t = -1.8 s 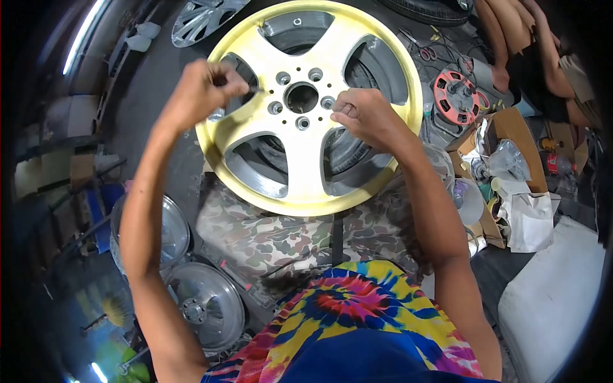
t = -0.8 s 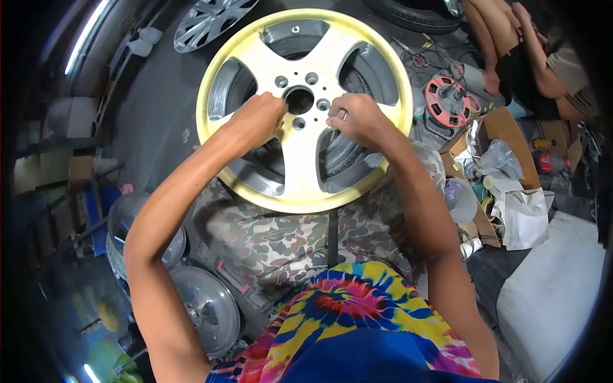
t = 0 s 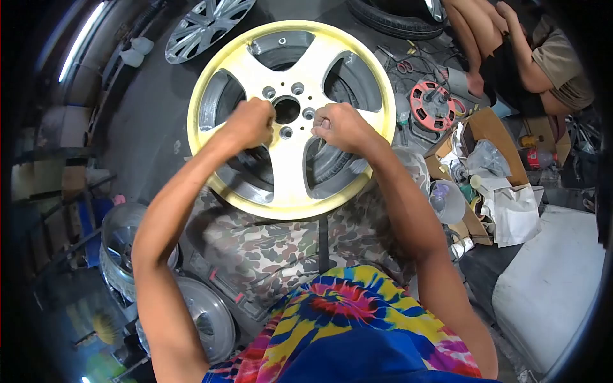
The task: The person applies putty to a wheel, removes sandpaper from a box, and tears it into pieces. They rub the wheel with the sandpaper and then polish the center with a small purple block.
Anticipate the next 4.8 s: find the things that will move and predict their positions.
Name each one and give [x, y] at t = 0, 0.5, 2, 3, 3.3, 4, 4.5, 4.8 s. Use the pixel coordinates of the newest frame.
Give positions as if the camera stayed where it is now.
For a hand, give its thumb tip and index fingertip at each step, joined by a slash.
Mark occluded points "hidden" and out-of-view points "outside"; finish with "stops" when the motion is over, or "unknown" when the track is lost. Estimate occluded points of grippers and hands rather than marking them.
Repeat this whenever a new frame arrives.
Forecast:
small gray sandpaper scrap: [322, 124] [329, 123] [329, 123] [318, 95] [323, 86] hidden hidden hidden
tan sandpaper strip: hidden hidden hidden hidden hidden [420, 216] [399, 200] [398, 205]
left hand: [267, 124]/[263, 122] [283, 126]/[276, 125] [297, 126]/[298, 123] [256, 38]/[242, 38] [257, 31]/[252, 27] [167, 154]/[164, 157] [235, 113]/[227, 107] [236, 120]/[228, 114]
right hand: [316, 131]/[319, 127] [321, 130]/[324, 125] [321, 133]/[324, 127] [316, 102]/[330, 106] [319, 96]/[326, 99] [470, 174]/[462, 172] [393, 222]/[392, 229] [407, 227]/[408, 229]

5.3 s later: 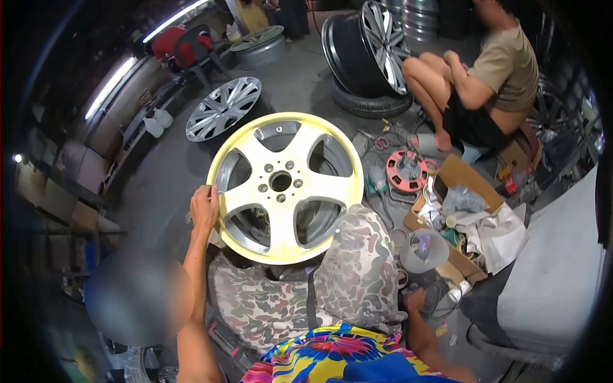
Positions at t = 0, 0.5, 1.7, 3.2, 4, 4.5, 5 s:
purple sandpaper piece: hidden hidden [309, 265] [276, 195] [271, 175] [288, 181] [276, 200]
left hand: [215, 187]/[213, 190] [215, 211]/[214, 213] [293, 254]/[297, 251] [241, 185]/[238, 191] [242, 184]/[239, 191] [243, 185]/[240, 191] [242, 184]/[239, 197]
right hand: [409, 290]/[417, 291] [423, 302]/[428, 305] [306, 249]/[307, 238] [275, 196]/[274, 192] [269, 181]/[276, 184] [292, 186]/[293, 182] [275, 207]/[287, 207]

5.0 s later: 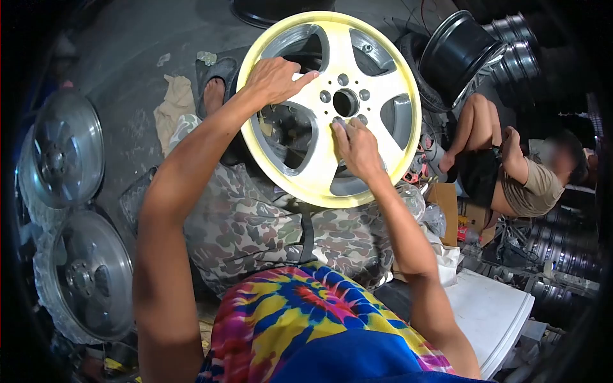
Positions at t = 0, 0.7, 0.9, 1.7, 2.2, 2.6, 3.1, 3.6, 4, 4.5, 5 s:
yellow five-spoke wheel: [345, 102] [348, 153] stops
purple sandpaper piece: [340, 122] [349, 179] [340, 174] [340, 172] [335, 171] [347, 160] [333, 155] [333, 153] [332, 153] [364, 147] [365, 146]
left hand: [316, 75]/[288, 80] [324, 138]/[299, 133] [322, 135]/[297, 131] [329, 118]/[309, 118] [329, 119]/[307, 120] [328, 126]/[304, 129] [325, 133]/[303, 133] [327, 135]/[298, 136] [325, 138]/[300, 135] [330, 173]/[321, 170] [324, 172]/[322, 174]
right hand: [337, 129]/[343, 136] [350, 187]/[351, 181] [339, 187]/[340, 174] [333, 171]/[333, 177] [344, 187]/[338, 174] [348, 163]/[339, 171] [327, 155]/[321, 170] [328, 157]/[324, 164] [330, 165]/[331, 153] [363, 154]/[362, 150] [363, 150]/[363, 147]

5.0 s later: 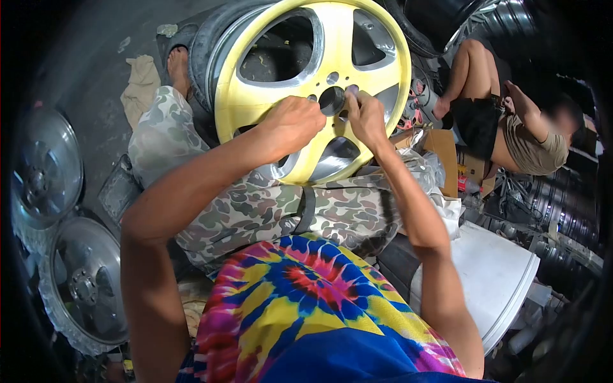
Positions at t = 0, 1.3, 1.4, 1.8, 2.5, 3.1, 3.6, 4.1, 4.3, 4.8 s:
purple sandpaper piece: [351, 92] [342, 118] [341, 115] [342, 116] [386, 77] [370, 66] [372, 72] [352, 61] [359, 61] [369, 68]
left hand: [306, 125]/[304, 127] [317, 103]/[305, 98] [315, 102]/[303, 98] [314, 92]/[301, 88] [296, 33]/[281, 38] [278, 8]/[267, 21] [337, 65]/[333, 63] [348, 54]/[344, 53] [348, 57]/[344, 58] outside
right hand: [350, 97]/[349, 93] [346, 129]/[341, 120] [355, 125]/[342, 115] [344, 114]/[340, 124] [380, 77]/[379, 73] [376, 76]/[374, 68] [375, 70]/[364, 75] [358, 70]/[358, 62] [361, 70]/[353, 63] [371, 76]/[371, 67]

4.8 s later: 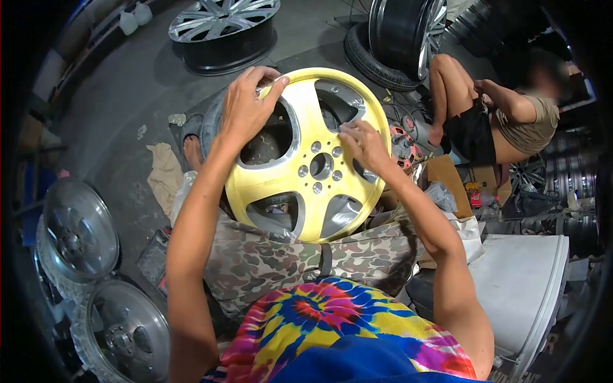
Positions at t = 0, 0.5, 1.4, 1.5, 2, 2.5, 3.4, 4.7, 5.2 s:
purple sandpaper piece: [345, 128] [365, 109] [362, 115] [363, 112] [336, 130] [344, 128] [330, 123] [355, 123] [327, 121]
left hand: [283, 80]/[274, 76] [281, 89]/[266, 92] [280, 88]/[266, 95] [280, 88]/[265, 95] [280, 88]/[264, 95] stops
right hand: [348, 135]/[347, 127] [363, 119]/[362, 111] [362, 120]/[362, 113] [363, 119]/[363, 112] [339, 129]/[341, 130] [347, 131]/[346, 125] [326, 130]/[329, 120] [352, 133]/[352, 124] [325, 133]/[328, 122]

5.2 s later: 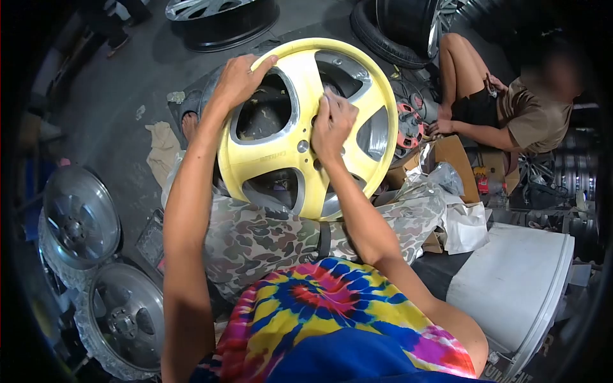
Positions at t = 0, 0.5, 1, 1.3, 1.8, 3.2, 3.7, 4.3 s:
purple sandpaper piece: [328, 93] [317, 58] [311, 68] [294, 117] [283, 72] [300, 91] [293, 124] [304, 109]
left hand: [276, 59]/[256, 70] [275, 58]/[258, 67] [272, 53]/[259, 65] [265, 48]/[257, 68] [275, 58]/[271, 61] stops
right hand: [326, 105]/[329, 94] [315, 65]/[316, 63] [316, 70]/[314, 74] [307, 124]/[296, 115] [307, 85]/[300, 79] [313, 100]/[298, 90] [300, 138]/[291, 127] [318, 118]/[299, 106]

